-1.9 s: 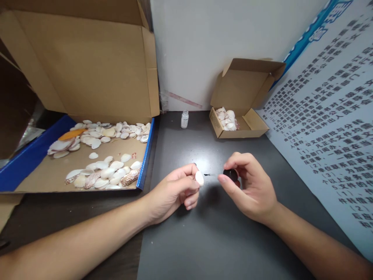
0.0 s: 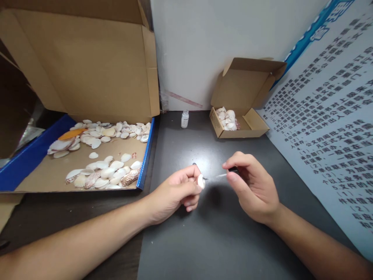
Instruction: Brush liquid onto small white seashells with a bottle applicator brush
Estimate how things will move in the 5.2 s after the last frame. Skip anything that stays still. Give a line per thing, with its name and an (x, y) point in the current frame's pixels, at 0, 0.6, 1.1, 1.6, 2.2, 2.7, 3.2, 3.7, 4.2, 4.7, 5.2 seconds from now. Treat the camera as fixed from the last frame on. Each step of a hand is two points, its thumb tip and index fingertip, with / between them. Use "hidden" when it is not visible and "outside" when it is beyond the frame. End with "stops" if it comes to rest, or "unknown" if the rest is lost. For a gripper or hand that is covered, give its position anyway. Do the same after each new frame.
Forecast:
right hand: (226, 174)/(224, 172) (223, 175)/(223, 171) (227, 172)/(226, 167) (225, 173)/(225, 168) (230, 171)/(228, 168) (229, 174)/(229, 169) (225, 173)/(228, 167) (228, 177)/(230, 171) (230, 175)/(231, 169) (228, 175)/(235, 170) (227, 176)/(229, 170)

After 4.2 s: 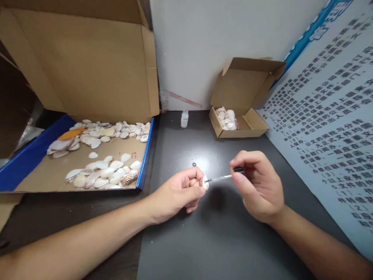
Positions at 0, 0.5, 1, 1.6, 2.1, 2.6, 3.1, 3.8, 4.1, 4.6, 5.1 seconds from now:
right hand: (229, 174)/(230, 169) (227, 175)/(234, 169) (227, 175)/(228, 169) (225, 173)/(229, 167) (225, 174)/(226, 170) (225, 176)/(224, 175) (226, 178)/(227, 175) (228, 177)/(229, 173) (228, 172)/(232, 166) (229, 175)/(230, 173) (227, 174)/(228, 170)

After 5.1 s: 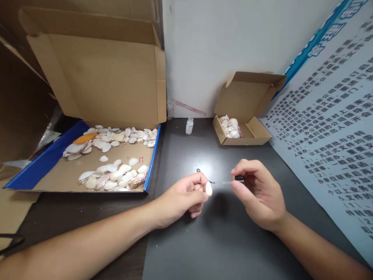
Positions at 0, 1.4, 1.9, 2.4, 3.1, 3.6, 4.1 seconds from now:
applicator brush with black cap: (227, 182) (226, 192) (227, 192) (226, 186) (228, 184) (227, 187) (227, 183)
right hand: (232, 181)/(232, 177) (233, 184)/(230, 186) (235, 184)/(231, 186) (233, 179)/(229, 178) (231, 181)/(231, 178) stops

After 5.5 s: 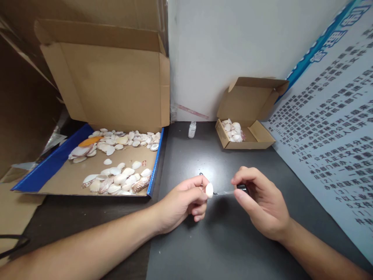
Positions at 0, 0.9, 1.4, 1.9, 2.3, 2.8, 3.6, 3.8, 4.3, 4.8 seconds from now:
left hand: (211, 198)/(205, 193) (212, 201)/(204, 196) (210, 198)/(205, 193) (211, 198)/(203, 194) (214, 199)/(204, 193) (218, 201)/(206, 195) stops
right hand: (234, 188)/(233, 187) (234, 189)/(235, 188) (237, 188)/(235, 188) (238, 188)/(235, 188) (237, 187)/(236, 187) (235, 187)/(238, 186) (235, 187)/(240, 186) (235, 189)/(237, 189) (238, 182)/(239, 182) (234, 188)/(237, 187)

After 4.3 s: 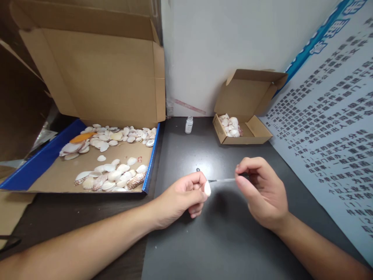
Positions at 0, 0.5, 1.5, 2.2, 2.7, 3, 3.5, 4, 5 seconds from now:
small white seashell: (207, 189) (208, 189) (209, 190) (208, 191) (206, 196) (207, 197) (207, 196) (207, 191) (207, 191)
applicator brush with black cap: (228, 180) (225, 187) (225, 183) (227, 181) (226, 186) (225, 187) (229, 183) (226, 188) (228, 188)
left hand: (214, 197)/(203, 193) (214, 196)/(203, 191) (217, 196)/(203, 192) (217, 198)/(205, 195) (216, 197)/(202, 199) (216, 198)/(203, 201) (216, 199)/(203, 200) (212, 197)/(203, 196) (209, 198)/(204, 195)

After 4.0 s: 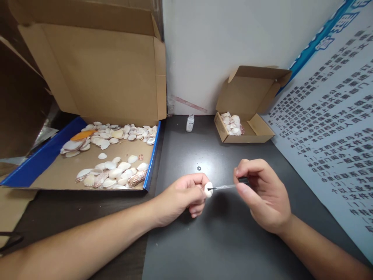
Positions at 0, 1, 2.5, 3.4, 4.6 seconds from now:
small white seashell: (209, 189) (209, 189) (207, 187) (205, 182) (206, 180)
left hand: (214, 195)/(205, 194) (211, 196)/(205, 193) (209, 195)/(204, 192) (205, 190)/(199, 186) (210, 185)/(199, 187)

